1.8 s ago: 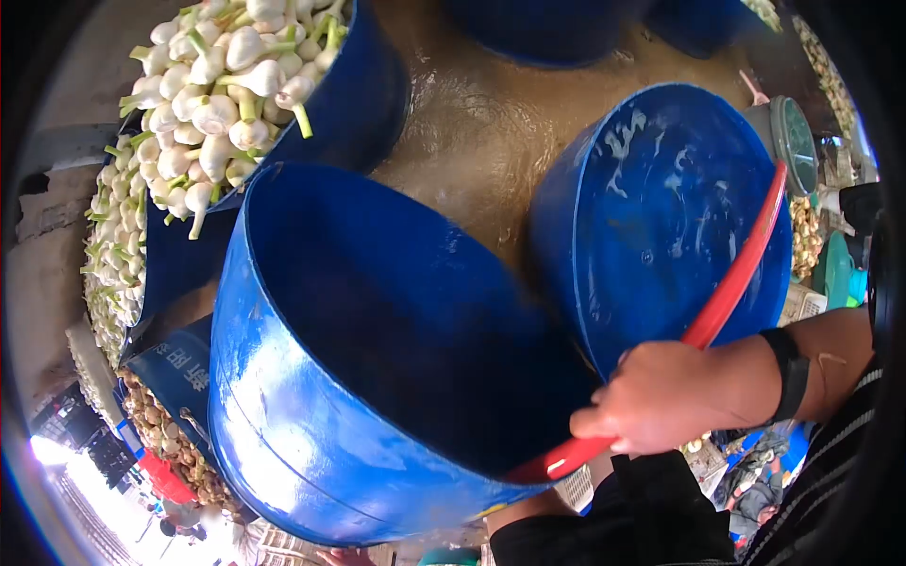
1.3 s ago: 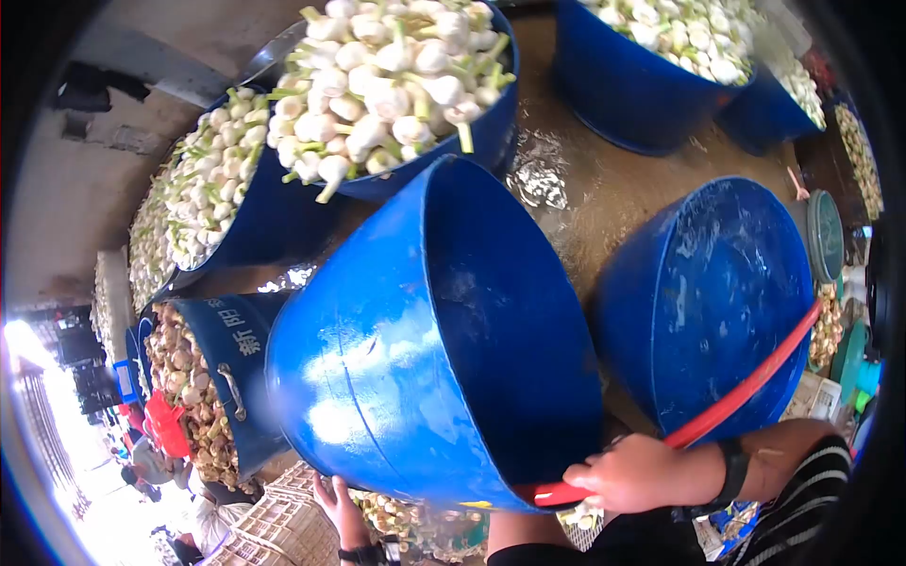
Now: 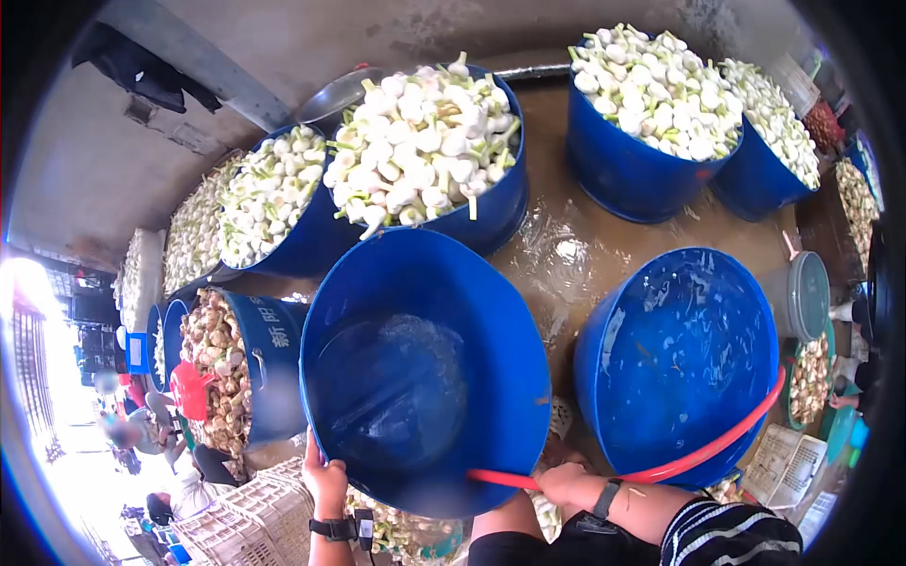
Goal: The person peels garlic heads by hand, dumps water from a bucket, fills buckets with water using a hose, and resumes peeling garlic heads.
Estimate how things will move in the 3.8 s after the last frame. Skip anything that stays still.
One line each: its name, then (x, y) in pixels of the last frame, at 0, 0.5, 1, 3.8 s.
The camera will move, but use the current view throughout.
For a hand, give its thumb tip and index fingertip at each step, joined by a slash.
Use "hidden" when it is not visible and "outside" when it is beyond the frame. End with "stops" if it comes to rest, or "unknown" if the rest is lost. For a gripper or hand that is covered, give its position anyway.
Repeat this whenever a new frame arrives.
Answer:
blue plastic bucket with yellow marks: (422, 371) (365, 375) (320, 388) (287, 409)
red hose: (651, 474) (602, 460) (571, 291) (576, 101)
left hand: (338, 463)/(312, 420) (332, 458)/(320, 433) (313, 428)/(309, 421) outside
right hand: (543, 484)/(544, 478) (574, 466)/(586, 440) (579, 347)/(608, 301) (596, 153)/(613, 76)

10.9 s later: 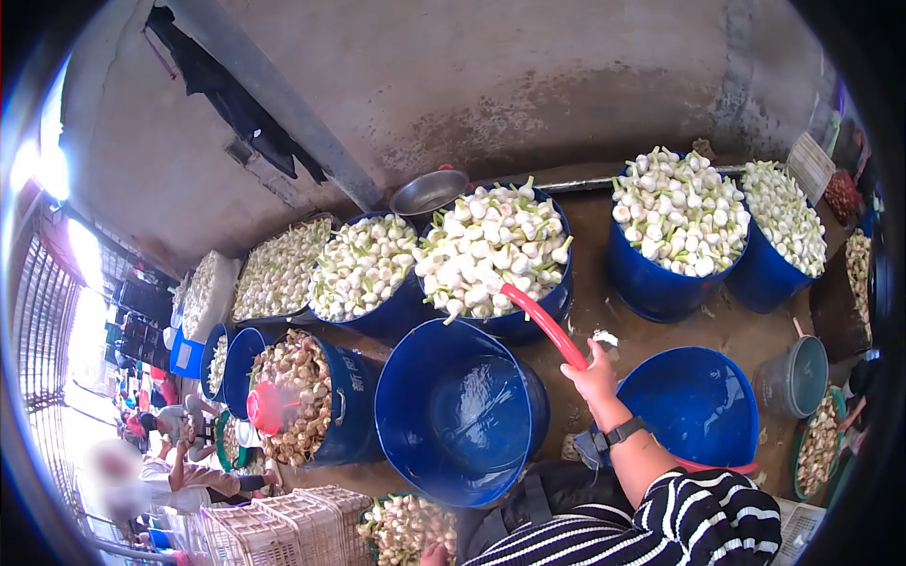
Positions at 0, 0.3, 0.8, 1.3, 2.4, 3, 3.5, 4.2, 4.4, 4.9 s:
red hose: (569, 351) (582, 343) (594, 334) (588, 338) (632, 490) (626, 491) (544, 473) (508, 468) stops
left hand: (450, 550)/(447, 547) (451, 552)/(446, 546) (443, 555)/(445, 550) (438, 547)/(441, 546) (517, 420)/(529, 443) (505, 417)/(515, 429) (423, 470)/(432, 480) outside outside outside
right hand: (565, 365)/(594, 336) (576, 357)/(606, 330) (586, 347)/(614, 325) (583, 352)/(611, 330) (531, 440)/(545, 425) (644, 459)/(654, 480) (530, 456)/(543, 459) (542, 462)/(542, 456) (528, 452)/(524, 449) (481, 456)/(477, 448)

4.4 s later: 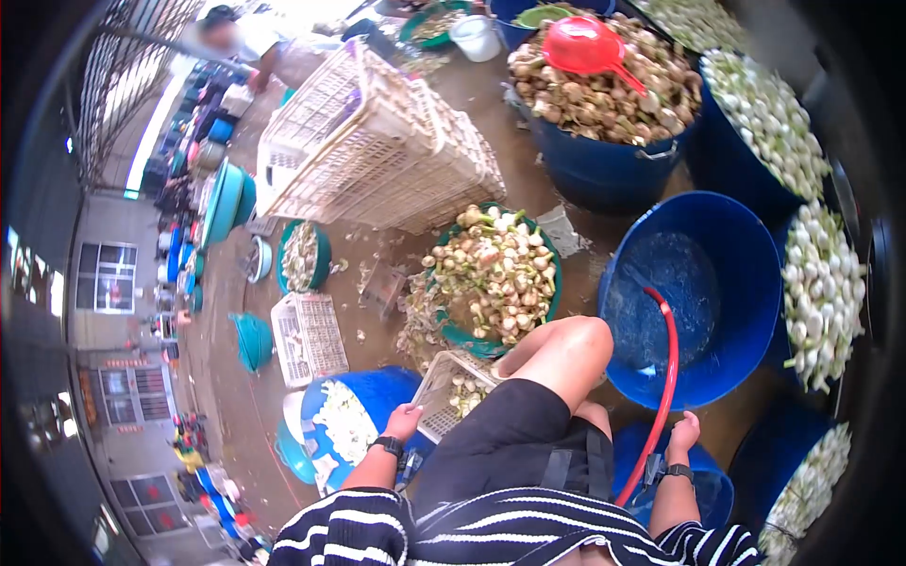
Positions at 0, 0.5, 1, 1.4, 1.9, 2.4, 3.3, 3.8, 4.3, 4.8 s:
left hand: (423, 403)/(415, 403) (368, 375)/(358, 372) (306, 339)/(307, 342) (291, 327)/(294, 330) (275, 295)/(277, 297) (269, 246)/(273, 243) (437, 290)/(439, 293) unknown
right hand: (683, 418)/(682, 409) (687, 381)/(691, 369) (393, 272)/(399, 254) (369, 256)/(382, 246) (386, 285)/(395, 280) (403, 299)/(407, 298) (439, 322)/(443, 321) unknown

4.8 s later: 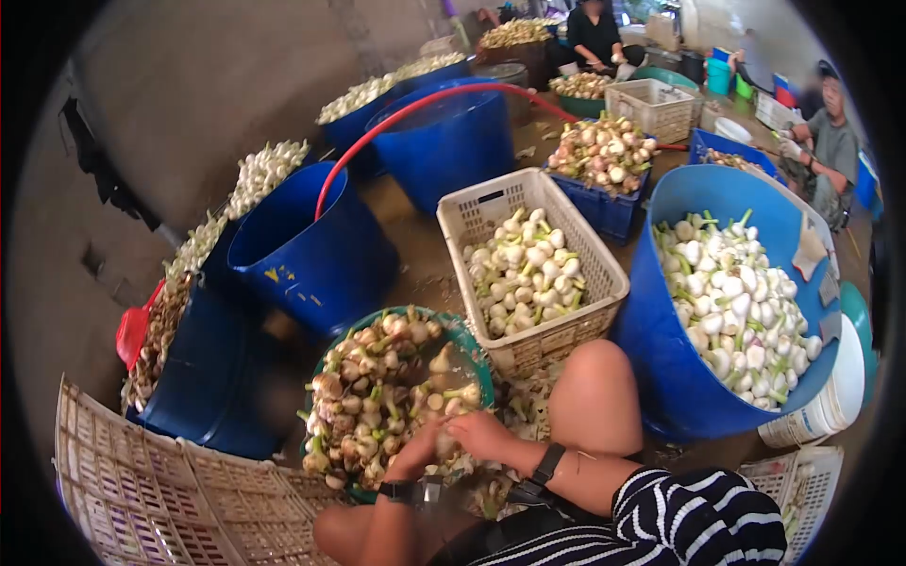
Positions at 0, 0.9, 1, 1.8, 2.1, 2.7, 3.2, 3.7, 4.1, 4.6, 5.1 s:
garlic head: (444, 440) (408, 440) (432, 443) (410, 452) (457, 269) hidden hidden hidden hidden hidden hidden
garlic head: hidden (435, 402) (435, 402) (435, 402) (448, 402) (426, 430) (430, 442) (418, 445) (409, 457) (411, 439) hidden
garlic head: hidden (466, 393) (466, 393) (466, 393) (466, 393) (466, 393) (466, 393) (466, 393) (466, 393) (466, 393) (431, 417)
left hand: (436, 414)/(452, 412) (387, 433)/(399, 434) (406, 430)/(414, 437) (402, 445)/(412, 442) (356, 381)/(378, 361) (414, 413)/(424, 417) (434, 438)/(430, 422) (401, 443)/(411, 438) (396, 444)/(407, 443) (387, 426)/(410, 422) (403, 419)/(421, 420)
right hand: (449, 422)/(453, 423) (464, 434)/(464, 416) (434, 428)/(433, 417) (465, 415)/(474, 428) (454, 411)/(455, 413) (435, 439)/(447, 443) (444, 427)/(443, 437) (479, 403)/(466, 408) (475, 433)/(488, 421) (473, 424)/(480, 426) (429, 399)/(433, 386)

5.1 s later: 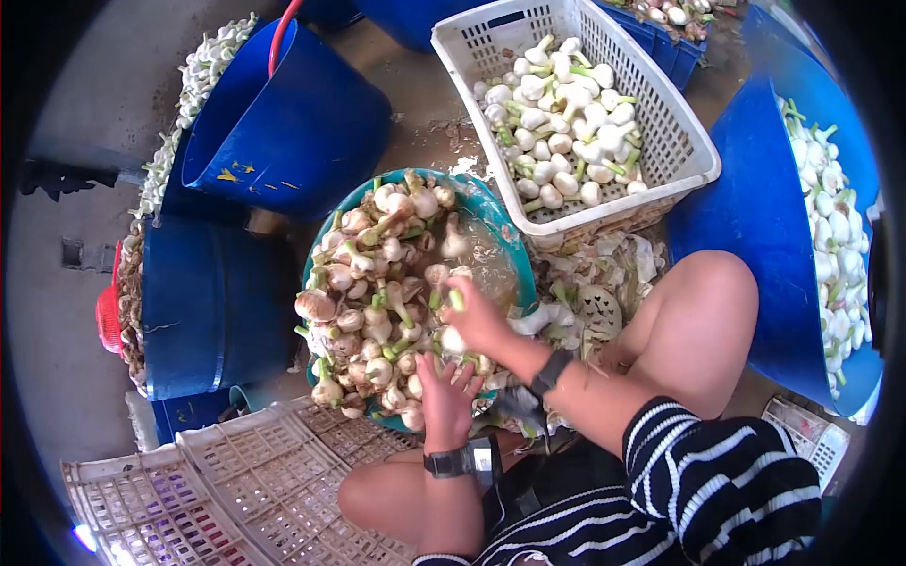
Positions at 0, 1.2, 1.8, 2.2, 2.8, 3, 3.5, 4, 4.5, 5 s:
garlic head: (454, 334) (476, 371) (434, 375) (605, 76) hidden hidden hidden hidden hidden hidden
garlic head: hidden (476, 265) (476, 265) (480, 251) (448, 365) (445, 381) (478, 384) (418, 396) (408, 284) hidden
left hand: (418, 355)/(441, 345) (461, 386)/(445, 366) (397, 367)/(430, 354) (361, 360)/(390, 334) (434, 341)/(447, 337) (428, 353)/(448, 339) (449, 385)/(446, 365) (409, 375)/(419, 377) (353, 329)/(403, 297) (406, 308)/(427, 317)
right hand: (450, 312)/(453, 289) (496, 353)/(479, 364) (554, 343)/(560, 322) (463, 251)/(455, 261) (472, 363)/(479, 366) (468, 359)/(469, 376) (493, 349)/(477, 356) (569, 303)/(582, 292) (444, 283)/(444, 294) (441, 333)/(447, 335)

